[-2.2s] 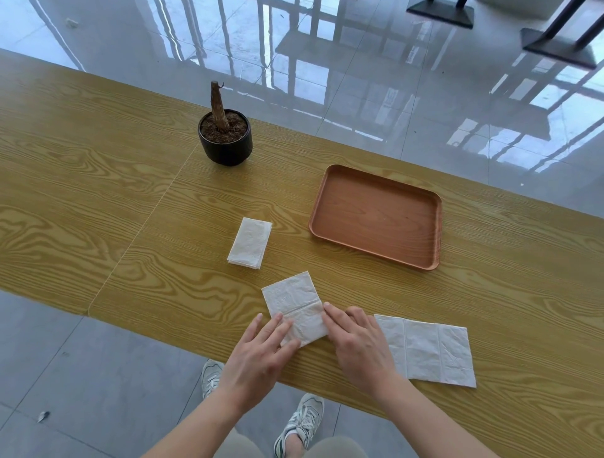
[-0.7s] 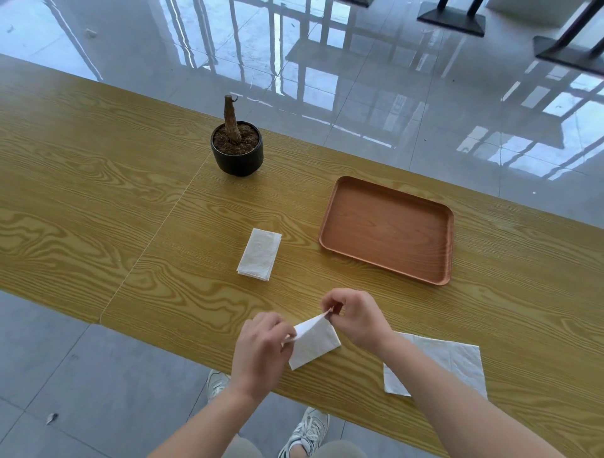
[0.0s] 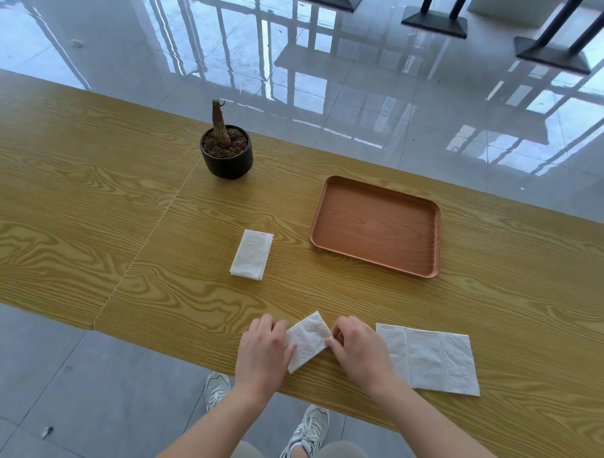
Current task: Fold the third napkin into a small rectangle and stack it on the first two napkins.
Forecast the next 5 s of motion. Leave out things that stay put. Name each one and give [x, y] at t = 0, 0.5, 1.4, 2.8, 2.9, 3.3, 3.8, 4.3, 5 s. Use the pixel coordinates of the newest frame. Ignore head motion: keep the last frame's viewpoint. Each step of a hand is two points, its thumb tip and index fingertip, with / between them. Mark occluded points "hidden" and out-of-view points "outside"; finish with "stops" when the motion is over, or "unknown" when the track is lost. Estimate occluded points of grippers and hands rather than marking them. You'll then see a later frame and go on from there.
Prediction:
white paper napkin: [307, 340] [306, 340] [316, 334] [251, 247] [251, 246] [254, 248] stops
left hand: [294, 343]/[288, 333] [289, 343]/[284, 337] [299, 352]/[296, 344] [238, 256]/[238, 257] [238, 255]/[238, 255] [237, 256]/[238, 254] [239, 256]/[239, 253] [236, 259]/[234, 257] [237, 258]/[232, 250]
right hand: [327, 337]/[335, 337] [327, 332]/[333, 336] [317, 361]/[325, 358] [256, 265]/[261, 263] [256, 263]/[261, 261] [256, 267]/[259, 265] [257, 270]/[260, 267] [263, 264]/[270, 259] [268, 262]/[274, 257]

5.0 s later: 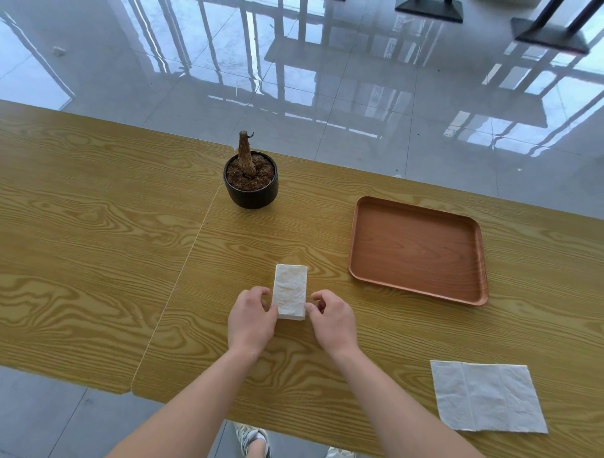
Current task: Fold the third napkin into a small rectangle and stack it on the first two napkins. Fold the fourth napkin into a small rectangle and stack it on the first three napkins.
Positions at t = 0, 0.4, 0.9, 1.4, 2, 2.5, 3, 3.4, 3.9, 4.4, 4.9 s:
white paper napkin: [487, 396] [487, 396] [487, 396] [481, 393] [465, 391] [449, 387] [409, 383] [406, 383] [402, 382] [390, 380] [387, 387]
left hand: [276, 300]/[268, 290] [295, 318]/[291, 303] [413, 379]/[408, 364] [450, 437]/[445, 421] [430, 418]/[429, 427] [420, 406]/[422, 405] [375, 352]/[364, 354] [360, 366]/[354, 348] [377, 411]/[369, 386] [374, 401]/[367, 378] [378, 415]/[379, 392]
right hand: [309, 301]/[313, 294] [346, 326]/[347, 320] [481, 395]/[478, 388] [539, 442]/[533, 422] [503, 437]/[509, 414] [498, 426]/[488, 413] [447, 376]/[445, 380] [443, 378]/[446, 380] [435, 377]/[439, 383] [423, 371]/[421, 346] [418, 396]/[422, 385]

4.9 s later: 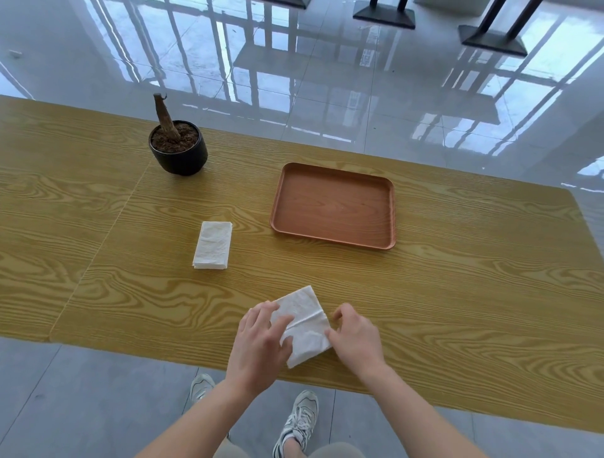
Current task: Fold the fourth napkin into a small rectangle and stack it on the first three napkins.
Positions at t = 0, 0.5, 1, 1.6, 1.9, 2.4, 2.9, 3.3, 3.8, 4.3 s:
white paper napkin: [302, 324] [296, 323] [294, 319] [294, 317] [294, 317] [294, 318] [296, 332] [297, 338] [296, 336] [295, 331]
left hand: [287, 343]/[289, 324] [301, 393]/[296, 346] [280, 350]/[286, 337] [273, 340]/[270, 336] [276, 324]/[268, 309] [279, 305]/[257, 274] [265, 330]/[272, 326] [266, 364]/[271, 358] [292, 365]/[281, 323] [295, 366]/[282, 322]
right hand: [327, 328]/[332, 318] [318, 349]/[325, 343] [314, 345]/[320, 345] [316, 304]/[319, 299] [312, 287]/[315, 286] [310, 293]/[314, 295] [321, 316]/[313, 314] [325, 350]/[318, 348] [302, 352]/[304, 321] [295, 361]/[301, 315]

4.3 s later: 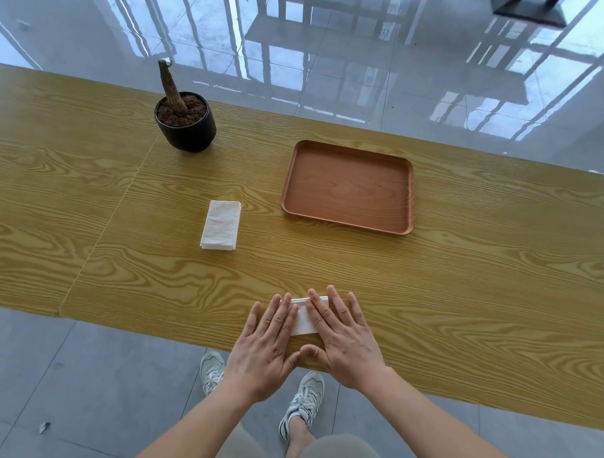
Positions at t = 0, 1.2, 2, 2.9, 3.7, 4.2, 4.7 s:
white paper napkin: [304, 315] [306, 315] [301, 299] [261, 264] [223, 220] stops
left hand: [303, 351]/[291, 306] [299, 307]/[286, 293] [291, 301]/[285, 303] [255, 283]/[249, 278] [207, 231]/[206, 227] stops
right hand: [303, 346]/[311, 300] [322, 327]/[329, 305] [322, 312]/[333, 294] [271, 286]/[271, 289] [228, 241]/[232, 243] stops

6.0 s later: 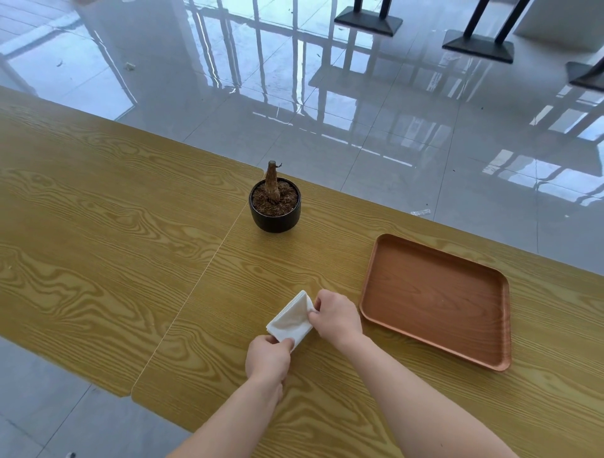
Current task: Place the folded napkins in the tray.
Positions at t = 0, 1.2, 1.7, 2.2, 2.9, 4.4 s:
white paper napkin: [292, 320] [311, 313] [371, 307] [409, 280] [406, 275] [410, 251]
stack of folded white napkins: [290, 321] [309, 315] [372, 308] [412, 280] [409, 275] [413, 251]
left hand: [288, 340]/[284, 343] [292, 325]/[290, 325] [354, 306]/[347, 306] [391, 278]/[386, 278] [382, 297]/[384, 284] [389, 261]/[388, 260]
right hand: [314, 311]/[318, 313] [327, 326]/[335, 331] [386, 325]/[396, 330] [422, 294]/[431, 298] [419, 297]/[430, 288] [420, 271]/[425, 265]

